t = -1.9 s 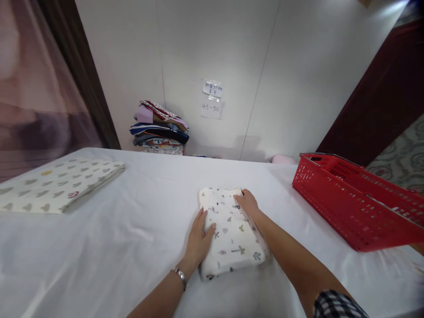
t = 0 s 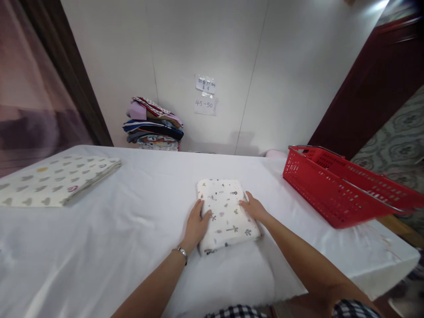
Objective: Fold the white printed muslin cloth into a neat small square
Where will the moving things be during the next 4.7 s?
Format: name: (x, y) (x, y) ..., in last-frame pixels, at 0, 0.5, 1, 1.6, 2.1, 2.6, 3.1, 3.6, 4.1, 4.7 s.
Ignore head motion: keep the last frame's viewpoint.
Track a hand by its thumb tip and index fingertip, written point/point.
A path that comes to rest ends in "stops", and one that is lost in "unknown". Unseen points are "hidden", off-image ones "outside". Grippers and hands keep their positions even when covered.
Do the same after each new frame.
left hand: (209, 211)/(204, 201) (210, 226)/(204, 213) (217, 237)/(214, 224) (221, 251)/(226, 236) (219, 252)/(226, 238) (220, 254)/(227, 238) (221, 257)/(227, 237) (221, 258)/(227, 238) (222, 261)/(227, 237) (225, 261)/(226, 234)
right hand: (242, 200)/(247, 191) (247, 207)/(254, 198) (254, 217)/(257, 208) (225, 217)/(225, 200) (228, 199)/(231, 190) (238, 186)/(240, 185) (241, 185)/(243, 183) (224, 188)/(228, 181) (203, 193)/(205, 183) (219, 190)/(223, 182)

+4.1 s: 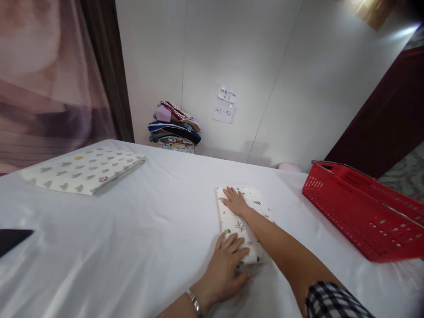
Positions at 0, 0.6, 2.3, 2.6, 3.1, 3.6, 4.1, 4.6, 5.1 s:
white printed muslin cloth: (244, 222) (245, 223) (213, 225) (212, 223) (210, 220) (210, 220) (210, 218) stops
left hand: (248, 278)/(253, 251) (251, 279)/(252, 247) (179, 208)/(174, 201) (201, 238)/(198, 226) (215, 266)/(217, 253) stops
right hand: (223, 198)/(225, 189) (239, 197)/(242, 189) (249, 238)/(245, 230) (258, 209)/(256, 210) (249, 208)/(252, 213) (245, 206)/(249, 206) (245, 206)/(250, 206) (244, 208)/(249, 209) (243, 210)/(248, 210)

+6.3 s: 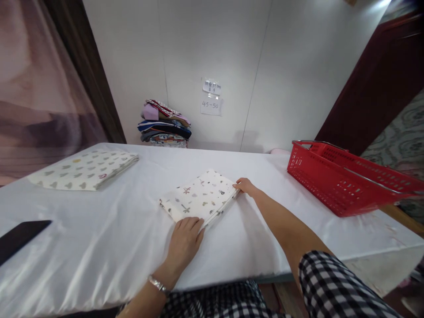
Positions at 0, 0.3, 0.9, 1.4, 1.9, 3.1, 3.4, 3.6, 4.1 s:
right hand: (233, 186)/(235, 185) (234, 188)/(235, 185) (234, 187)/(236, 189) (238, 184)/(239, 185) (238, 189)/(241, 189) (230, 180)/(229, 175) (223, 191)/(224, 184) (220, 190)/(221, 181) (214, 197)/(215, 188)

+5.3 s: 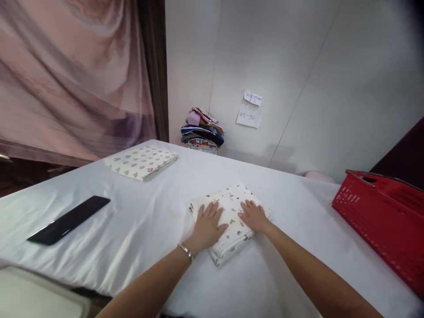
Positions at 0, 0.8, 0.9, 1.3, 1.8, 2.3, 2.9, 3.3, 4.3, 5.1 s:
white printed muslin cloth: (229, 219) (226, 221) (226, 221) (226, 223) (230, 219) (228, 216) (231, 208) stops
left hand: (225, 219)/(223, 205) (225, 225)/(224, 210) (225, 223)/(223, 209) (218, 209)/(212, 197) (218, 209)/(212, 197) (203, 214)/(193, 206) (202, 198)/(197, 192) (208, 216)/(198, 223) (205, 227)/(205, 223) (202, 228)/(203, 228)
right hand: (239, 212)/(240, 202) (229, 194)/(233, 185) (229, 194)/(233, 185) (228, 194)/(231, 185) (221, 199)/(224, 189) (252, 202)/(253, 199) (256, 206)/(258, 204) (255, 207)/(258, 205) (244, 222)/(241, 214) (238, 227)/(234, 226)

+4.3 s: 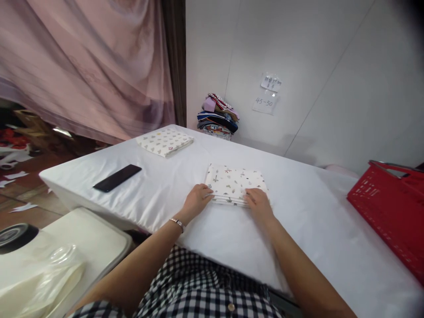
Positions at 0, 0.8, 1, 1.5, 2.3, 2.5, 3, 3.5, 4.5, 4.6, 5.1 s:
left hand: (212, 195)/(213, 194) (210, 195)/(211, 197) (209, 197)/(211, 197) (208, 195)/(208, 197) (219, 199)/(221, 193) (220, 199)/(221, 193) (220, 197)/(222, 194) (220, 196)/(222, 194) (220, 193)/(221, 193) (220, 193)/(221, 193) (230, 199)/(234, 202)
right hand: (247, 196)/(246, 191) (241, 200)/(238, 199) (240, 202)/(237, 199) (241, 201)/(237, 199) (257, 203)/(253, 198) (267, 204)/(264, 198) (263, 201)/(259, 198) (265, 202)/(261, 200) (262, 200)/(257, 198) (262, 200)/(258, 197) (262, 195)/(259, 196)

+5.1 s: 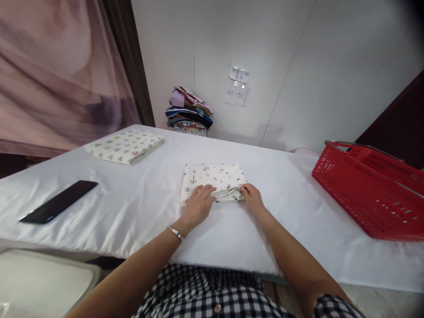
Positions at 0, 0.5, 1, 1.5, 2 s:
left hand: (210, 199)/(215, 201) (219, 195)/(219, 197) stops
right hand: (242, 188)/(239, 189) (242, 189)/(239, 189) (241, 192)/(237, 191) (239, 196)/(235, 192) (241, 194)/(236, 191)

